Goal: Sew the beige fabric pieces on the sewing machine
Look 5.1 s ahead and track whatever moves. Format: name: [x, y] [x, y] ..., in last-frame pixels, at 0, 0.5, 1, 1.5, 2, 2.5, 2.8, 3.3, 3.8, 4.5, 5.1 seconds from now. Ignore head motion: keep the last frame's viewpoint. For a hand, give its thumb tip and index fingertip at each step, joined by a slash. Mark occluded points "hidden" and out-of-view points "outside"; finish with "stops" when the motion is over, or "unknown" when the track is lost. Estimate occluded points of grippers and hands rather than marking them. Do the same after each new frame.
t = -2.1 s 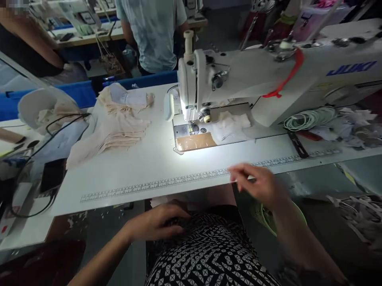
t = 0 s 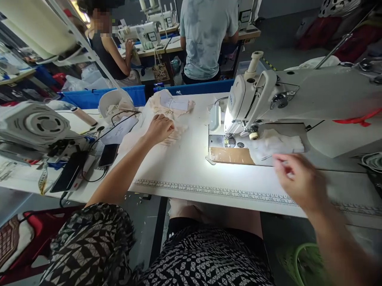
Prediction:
small white mesh piece: [244, 152] [216, 156] [221, 153] [221, 152] [220, 152] [219, 152] [220, 147] [222, 145] [222, 143] [218, 148] [214, 152]
beige fabric piece: [156, 131] [172, 143] [191, 158] [194, 159] [194, 160] [194, 160] [194, 157] [195, 155] [195, 153] [192, 159] [189, 165]

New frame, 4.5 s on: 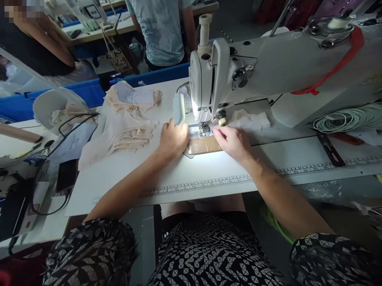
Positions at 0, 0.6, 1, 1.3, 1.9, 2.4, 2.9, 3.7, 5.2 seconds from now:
small white mesh piece: [197, 138] [193, 143] [196, 144] [196, 145] [181, 154] [193, 144] [195, 145] [196, 146] [199, 144]
beige fabric piece: [172, 156] [169, 165] [156, 165] [153, 163] [143, 167] [157, 167] [156, 166] [148, 154] [148, 154]
beige fabric piece: hidden hidden hidden [127, 133] [120, 150] [123, 135] [123, 135] hidden [175, 160]
right hand: [214, 130]/[212, 135] [198, 143]/[201, 145] [202, 141]/[200, 145] [202, 143]/[200, 146] [175, 161]/[173, 166] [218, 141]/[214, 142] [199, 140]/[194, 142] [208, 149]/[202, 150] [212, 148]/[204, 147]

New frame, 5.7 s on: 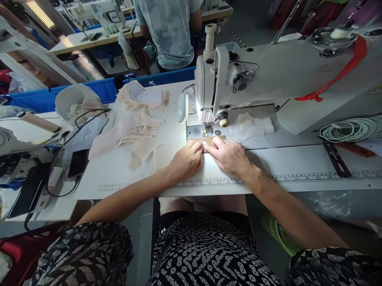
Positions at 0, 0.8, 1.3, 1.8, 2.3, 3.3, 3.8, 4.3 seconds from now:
small white mesh piece: [202, 145] [203, 137] [202, 136] [202, 135] [187, 147] [185, 199] [189, 195] hidden
beige fabric piece: [150, 149] [151, 145] [151, 143] [151, 143] [161, 147] [160, 206] [167, 199] [177, 202]
beige fabric piece: [170, 156] [170, 150] [170, 148] [169, 147] [170, 154] [205, 196] [206, 195] hidden
left hand: [199, 154]/[204, 152] [203, 144]/[201, 146] [203, 143]/[203, 145] [203, 141]/[203, 142] [175, 127]/[173, 128] [155, 204]/[150, 209] unknown
right hand: [213, 149]/[206, 148] [225, 143]/[213, 139] [219, 124]/[218, 137] [218, 123]/[220, 136] [189, 160]/[184, 147] [209, 186]/[209, 188] [198, 194]/[201, 191] [259, 148]/[257, 149]

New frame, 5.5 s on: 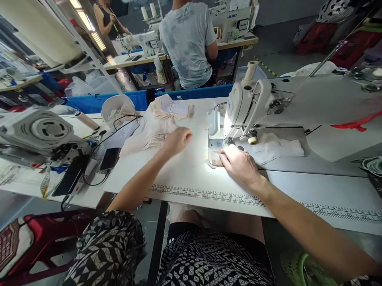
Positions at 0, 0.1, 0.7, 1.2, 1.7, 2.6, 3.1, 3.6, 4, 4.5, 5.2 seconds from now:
small white mesh piece: [217, 156] [216, 156] [221, 156] [221, 157] [223, 157] [221, 158] [222, 155] [223, 150] [223, 149] [222, 147] [217, 149]
beige fabric piece: [152, 135] [155, 134] [161, 139] [192, 161] [196, 162] [197, 164] [197, 162] [199, 158] [199, 157] [198, 153] [191, 156]
left hand: [192, 140]/[191, 141] [182, 134]/[183, 135] [184, 134]/[182, 136] [219, 155]/[215, 157] [217, 154]/[214, 157] [220, 167]/[222, 163] [220, 165]/[220, 163] [222, 157]/[222, 157] [221, 157]/[222, 158] [220, 155]/[220, 156] [206, 143]/[201, 150]
right hand: [222, 153]/[221, 157] [223, 153]/[222, 158] [234, 163]/[227, 158] [221, 166]/[221, 163] [230, 164]/[227, 165] [226, 163]/[223, 161] [229, 160]/[223, 158] [238, 156]/[231, 152] [241, 141]/[237, 150] [240, 141]/[237, 151] [227, 154]/[225, 157]

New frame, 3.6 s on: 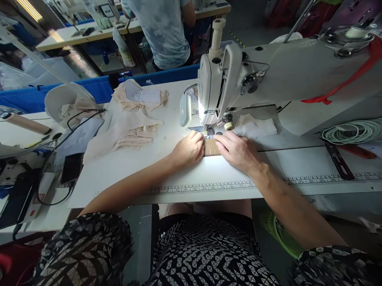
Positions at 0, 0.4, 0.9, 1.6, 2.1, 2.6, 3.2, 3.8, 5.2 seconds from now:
small white mesh piece: [204, 137] [203, 136] [203, 134] [197, 137] [193, 148] [201, 147] [201, 145] [201, 146] [197, 147]
beige fabric piece: [177, 152] [177, 151] [175, 147] [167, 151] [163, 166] [157, 164] [148, 153] stops
beige fabric piece: hidden hidden hidden hidden hidden [129, 132] [128, 135] [127, 138] [172, 159]
left hand: [203, 145]/[204, 145] [203, 145]/[204, 145] [202, 144]/[202, 144] [186, 133]/[182, 141] [169, 143]/[166, 149] [155, 127]/[158, 126] [150, 126]/[150, 129] [129, 112]/[128, 118] [194, 144]/[189, 145]
right hand: [219, 142]/[212, 139] [220, 126]/[218, 135] [219, 126]/[218, 137] [208, 141]/[207, 144] [201, 144]/[202, 149] [210, 143]/[210, 145] [219, 144]/[214, 146] [222, 145]/[212, 143] [207, 155]/[197, 149]

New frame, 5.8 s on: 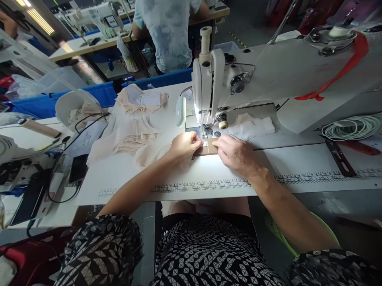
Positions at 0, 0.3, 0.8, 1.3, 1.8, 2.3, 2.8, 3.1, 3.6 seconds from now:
small white mesh piece: [205, 144] [206, 144] [204, 144] [205, 144] [202, 138] [203, 138] [203, 136] [203, 135] [188, 149]
beige fabric piece: [175, 157] [175, 157] [175, 157] [173, 158] [172, 154] [172, 153] [172, 151] [172, 150] [171, 156]
left hand: [199, 143]/[197, 145] [200, 142]/[198, 145] [201, 142]/[198, 146] [201, 153]/[207, 148] [202, 148]/[201, 147] [205, 146]/[203, 148] [205, 146]/[204, 148] [205, 143]/[203, 146] [177, 134]/[175, 133]
right hand: [222, 147]/[213, 150] [221, 147]/[212, 149] [217, 149]/[207, 148] [214, 148]/[210, 151] [226, 141]/[214, 138] [224, 144]/[213, 142] [218, 125]/[220, 138] [218, 125]/[218, 137] [194, 160]/[189, 148]

